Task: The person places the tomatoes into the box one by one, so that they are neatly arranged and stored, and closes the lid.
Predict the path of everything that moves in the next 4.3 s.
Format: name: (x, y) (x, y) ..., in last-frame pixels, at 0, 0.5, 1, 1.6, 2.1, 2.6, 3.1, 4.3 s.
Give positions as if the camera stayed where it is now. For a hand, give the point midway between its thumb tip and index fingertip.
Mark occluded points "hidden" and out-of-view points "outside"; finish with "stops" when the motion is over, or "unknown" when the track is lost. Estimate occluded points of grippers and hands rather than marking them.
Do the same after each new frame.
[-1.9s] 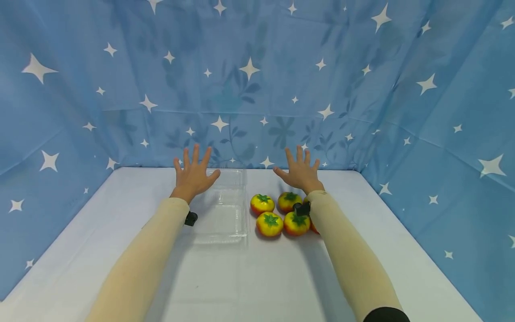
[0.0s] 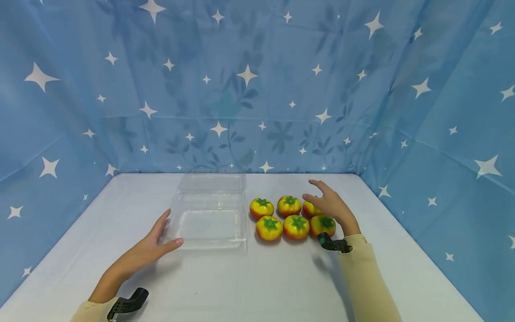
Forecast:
red and yellow tomato: (313, 208) (313, 208) (315, 207) (318, 193) (316, 179) (289, 166) (240, 162) (187, 200)
right hand: (310, 189) (309, 203) (313, 203) (320, 185) (321, 169) (293, 160) (245, 156) (189, 195)

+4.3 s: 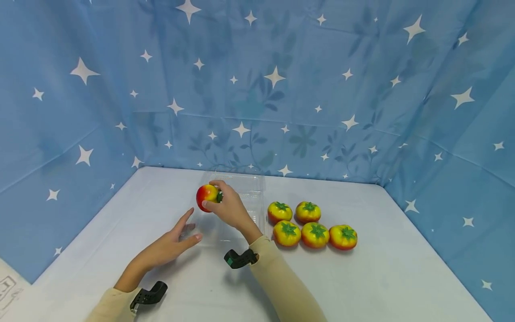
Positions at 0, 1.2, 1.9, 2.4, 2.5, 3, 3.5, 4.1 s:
red and yellow tomato: (209, 198) (209, 207) stops
right hand: (210, 193) (212, 206) (213, 204) (218, 201) (221, 197) (246, 176) (269, 167) (289, 172)

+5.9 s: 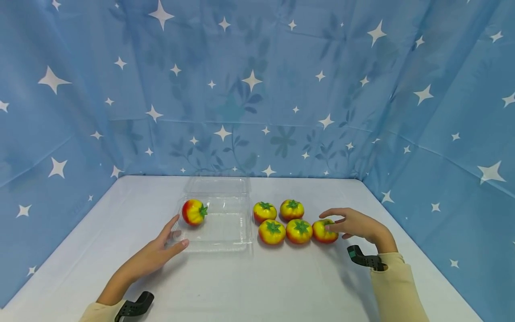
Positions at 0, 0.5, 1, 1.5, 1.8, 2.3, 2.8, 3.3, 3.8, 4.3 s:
red and yellow tomato: (325, 231) (324, 228) (325, 225) (325, 219) (322, 212) (317, 201) (311, 195) (305, 196) (295, 197) (291, 198)
right hand: (327, 227) (327, 228) (329, 227) (328, 219) (326, 212) (321, 200) (316, 195) (309, 195) (299, 198) (295, 199)

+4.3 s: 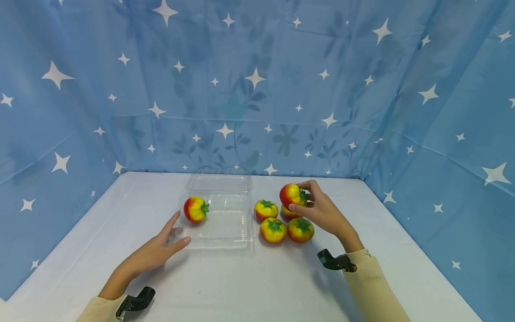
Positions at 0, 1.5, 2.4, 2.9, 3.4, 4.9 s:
red and yellow tomato: (293, 197) (214, 202) (193, 225) stops
right hand: (297, 198) (215, 202) (192, 223) (192, 223) (193, 223) (242, 183)

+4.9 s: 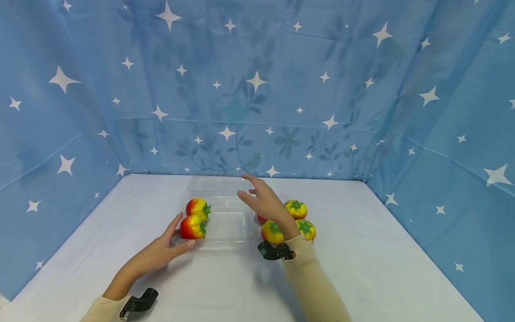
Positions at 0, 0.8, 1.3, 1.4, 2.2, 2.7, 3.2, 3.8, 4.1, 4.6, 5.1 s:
red and yellow tomato: (295, 210) (295, 210) (295, 210) (295, 210) (295, 208) (296, 206) (293, 197) (276, 192) (267, 192) (249, 191) (224, 201)
right hand: (243, 184) (281, 190) (286, 208) (286, 209) (290, 207) (294, 205) (294, 196) (278, 188) (269, 188) (251, 189) (226, 199)

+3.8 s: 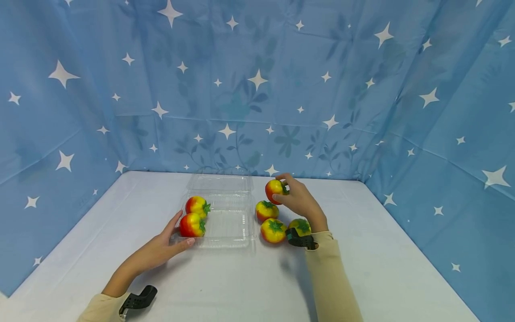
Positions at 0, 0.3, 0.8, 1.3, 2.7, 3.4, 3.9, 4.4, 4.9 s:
red and yellow tomato: (277, 191) (267, 191) (250, 190) (224, 200) (218, 208) stops
right hand: (278, 187) (269, 187) (251, 188) (226, 197) (220, 205) (219, 206) (218, 207) (221, 204) (229, 191)

